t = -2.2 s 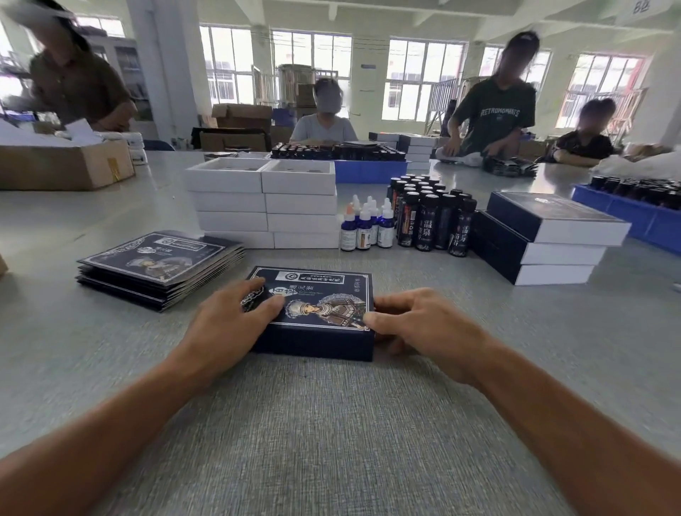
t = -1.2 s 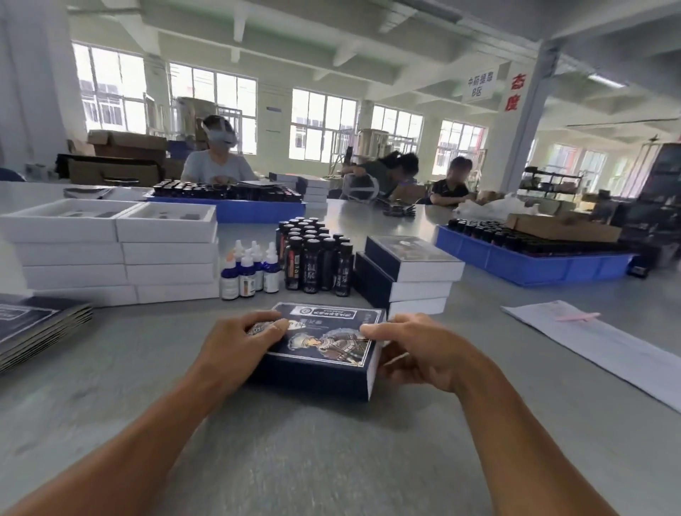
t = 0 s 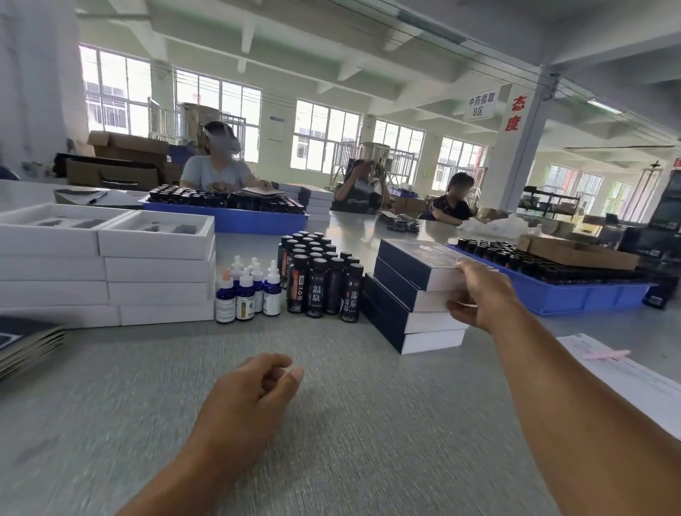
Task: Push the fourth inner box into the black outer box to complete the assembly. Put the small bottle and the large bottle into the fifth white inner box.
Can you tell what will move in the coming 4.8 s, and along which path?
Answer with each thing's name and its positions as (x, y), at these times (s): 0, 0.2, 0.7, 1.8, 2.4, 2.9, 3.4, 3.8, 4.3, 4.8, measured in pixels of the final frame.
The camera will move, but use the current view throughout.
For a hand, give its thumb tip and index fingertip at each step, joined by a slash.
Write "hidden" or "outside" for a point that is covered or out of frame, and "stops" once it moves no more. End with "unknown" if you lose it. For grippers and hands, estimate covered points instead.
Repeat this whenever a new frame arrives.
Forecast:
white inner box tray: (158, 233) (158, 233) (158, 233) (158, 233) (158, 233) (156, 232) (164, 236) (227, 394) (216, 433) (218, 433)
small blue dropper bottle: (272, 294) (272, 294) (272, 294) (272, 294) (272, 292) (272, 315) (279, 308) (302, 307) (170, 417) (173, 463)
left hand: (297, 367)/(295, 360) (296, 368)/(295, 360) (296, 366)/(295, 356) (265, 381)/(271, 372) (267, 379)/(271, 372) (182, 257)/(182, 219) (146, 244)/(168, 221) (188, 507)/(214, 461) (123, 421)/(138, 386) (117, 421)/(137, 386)
right hand: (454, 262)/(458, 277) (459, 255)/(469, 280) (461, 259)/(469, 271) (259, 322)/(267, 324) (265, 300)/(272, 306) (265, 322)/(274, 330) (269, 317)/(277, 323) (289, 316)/(290, 328) (140, 446)/(167, 394) (147, 465)/(157, 439)

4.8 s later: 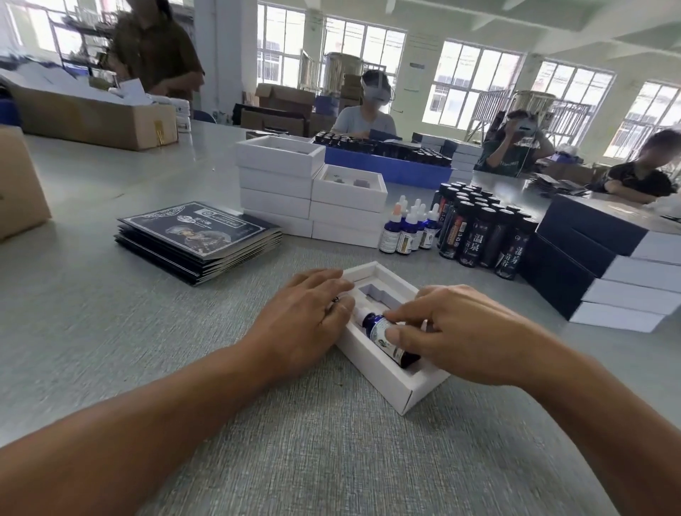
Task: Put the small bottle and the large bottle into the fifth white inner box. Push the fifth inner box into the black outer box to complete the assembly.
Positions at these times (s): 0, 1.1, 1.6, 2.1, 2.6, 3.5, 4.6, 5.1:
white inner box tray: (387, 335) (419, 326) (429, 329) (430, 323) (422, 324) (416, 321) hidden hidden
small blue dropper bottle: (385, 335) (426, 337) stops
large black bottle: (514, 249) (514, 249) (516, 247) (508, 251) (443, 299) (433, 297) hidden (396, 304)
left hand: (351, 294)/(354, 276) (426, 309)/(439, 306) (432, 308)/(447, 306) (427, 310)/(440, 304) (424, 310)/(438, 303) (453, 315)/(438, 309) unknown
right hand: (381, 326)/(374, 315) (501, 279)/(520, 274) (502, 262)/(515, 267) (499, 261)/(509, 265) (439, 310)/(440, 289) (446, 308)/(427, 290) unknown

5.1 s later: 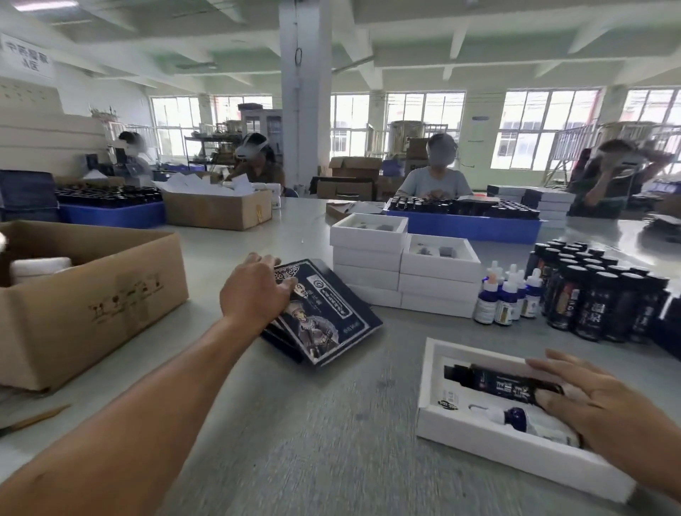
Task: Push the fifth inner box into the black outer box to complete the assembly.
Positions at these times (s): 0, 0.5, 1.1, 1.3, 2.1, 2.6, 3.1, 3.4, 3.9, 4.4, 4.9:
white inner box tray: hidden (666, 452) outside (673, 446) outside outside outside outside (667, 468) outside outside
small blue dropper bottle: (532, 425) (634, 441) (656, 446) (628, 433) (645, 418) (638, 408) (630, 398) (614, 413) (593, 437) (629, 453) (630, 456)
large black bottle: (505, 385) (585, 395) (597, 393) (571, 382) (603, 378) (642, 359) (593, 360) (576, 371) (547, 389) (574, 401) (566, 399)
black printed outer sleeve: hidden (437, 379) (486, 410) (490, 409) (479, 398) (387, 347) (379, 350) (381, 361) (390, 370) (408, 380) (421, 386)

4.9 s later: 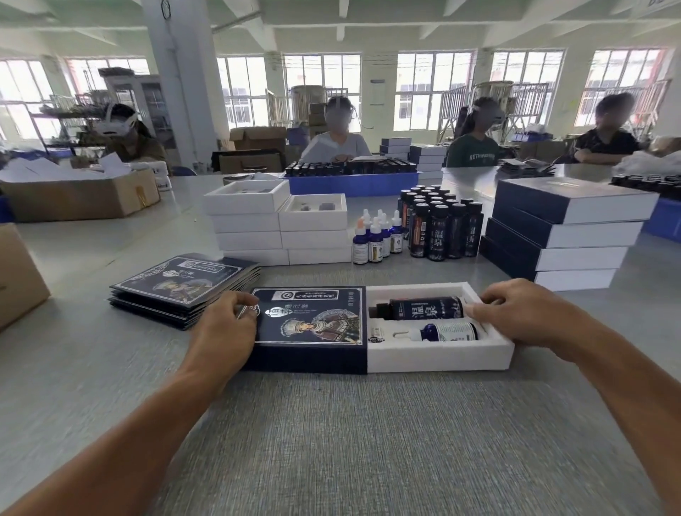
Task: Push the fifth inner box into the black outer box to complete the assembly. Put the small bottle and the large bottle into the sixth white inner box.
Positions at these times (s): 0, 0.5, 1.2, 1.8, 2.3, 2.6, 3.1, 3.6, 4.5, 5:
white inner box tray: (436, 327) (412, 343) (462, 333) (614, 165) (603, 184) stops
black printed outer sleeve: (306, 327) (345, 331) (381, 322) (576, 160) (573, 175) (553, 176) stops
white inner box tray: (247, 196) (247, 196) (247, 196) (247, 196) (247, 196) (247, 196) (247, 196) (247, 196) (255, 194) (318, 302)
left hand: (254, 304)/(261, 298) (314, 310)/(296, 285) (359, 290)/(343, 273) (412, 325)/(418, 300) (416, 316)/(419, 291) (411, 313)/(412, 293) (414, 331)/(413, 325) (386, 318)/(387, 306) (257, 202)/(263, 181) (372, 325)/(370, 286)
right hand: (462, 306)/(473, 316) (402, 312)/(393, 334) (438, 295)/(450, 292) (624, 146)/(649, 151) (617, 164)/(623, 185) (630, 151)/(615, 200) (393, 292)/(403, 305) (386, 296)/(400, 307) (383, 287)/(396, 299) (395, 290)/(396, 299)

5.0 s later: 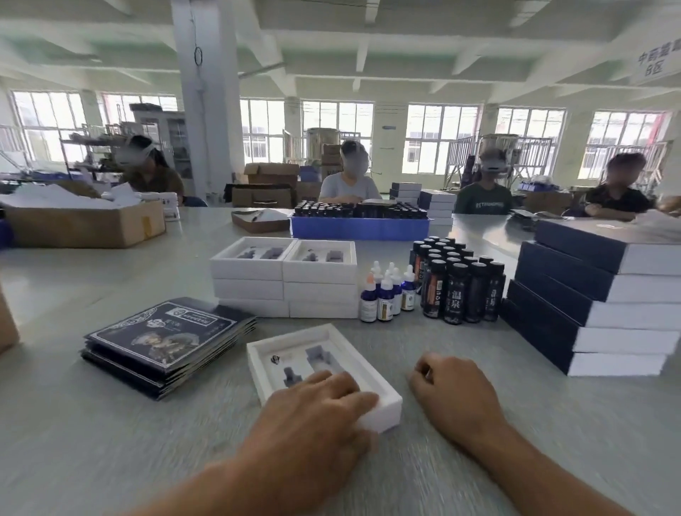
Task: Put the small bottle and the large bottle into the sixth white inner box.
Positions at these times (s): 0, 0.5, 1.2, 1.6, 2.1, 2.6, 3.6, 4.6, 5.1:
white inner box tray: (319, 378) (333, 400) (354, 410) (367, 407) (359, 403) (354, 407) (409, 370) (410, 371) (399, 380)
small blue dropper bottle: (385, 300) (385, 300) (385, 298) (384, 305) (343, 401) (347, 411) (419, 395) stops
large black bottle: (455, 294) (455, 294) (455, 294) (455, 294) (455, 294) (455, 294) (456, 294) (461, 306) (411, 351)
left hand: (384, 424)/(383, 368) (284, 346)/(286, 332) (298, 356)/(307, 340) (313, 367)/(336, 349) (305, 355)/(323, 337) (313, 360)/(326, 347) (404, 346)/(408, 354) (403, 351)/(410, 355) (399, 362)/(407, 361)
right hand: (410, 365)/(410, 375) (392, 329)/(401, 331) (373, 306)/(386, 309) (372, 317)/(383, 322) (319, 415)/(331, 380) (323, 412)/(349, 427) (452, 315)/(463, 322) (449, 319)/(468, 323) (411, 350)/(409, 327)

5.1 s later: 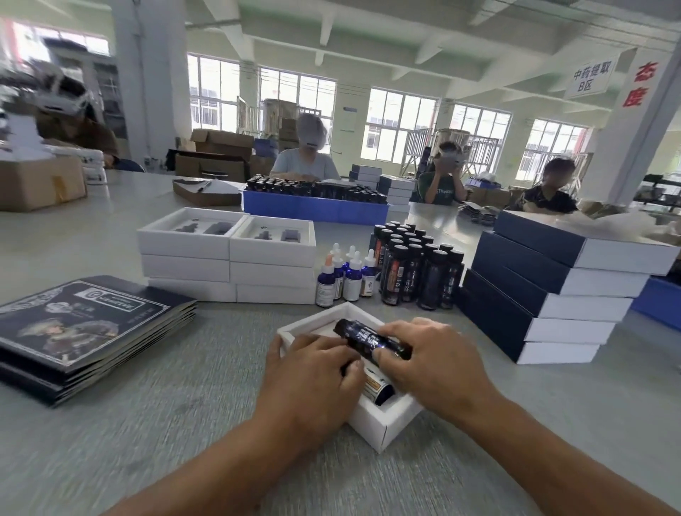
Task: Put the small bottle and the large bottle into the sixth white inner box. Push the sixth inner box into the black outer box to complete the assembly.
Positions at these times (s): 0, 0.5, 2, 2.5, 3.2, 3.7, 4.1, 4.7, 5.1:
white inner box tray: (356, 372) (354, 377) (338, 394) (366, 403) (441, 397) (442, 392) (428, 414) (443, 419) (389, 420)
small blue dropper bottle: (375, 385) (375, 385) (375, 385) (381, 390) (438, 386) (439, 372) (412, 392) (429, 397) (371, 395)
large black bottle: (371, 342) (364, 349) (316, 362) (352, 375) (441, 376) (460, 375) (429, 394) (434, 400) (393, 402)
black printed outer sleeve: (77, 322) (77, 322) (90, 321) (201, 374) (296, 380) (269, 398) (265, 396) (272, 408) (279, 406)
left hand: (359, 355)/(367, 352) (355, 362)/(363, 356) (28, 298)/(7, 295) (170, 345)/(155, 311) (251, 357)/(249, 329) (204, 354)/(213, 341) (195, 352)/(205, 334) (200, 359)/(214, 352) (232, 367)/(225, 334)
right hand: (372, 341)/(370, 315) (367, 355)/(368, 354) (353, 368)/(328, 349) (388, 375)/(360, 352) (489, 396)/(502, 418) (512, 385)/(514, 394) (475, 394)/(483, 391) (484, 389)/(486, 392) (439, 370)/(432, 418)

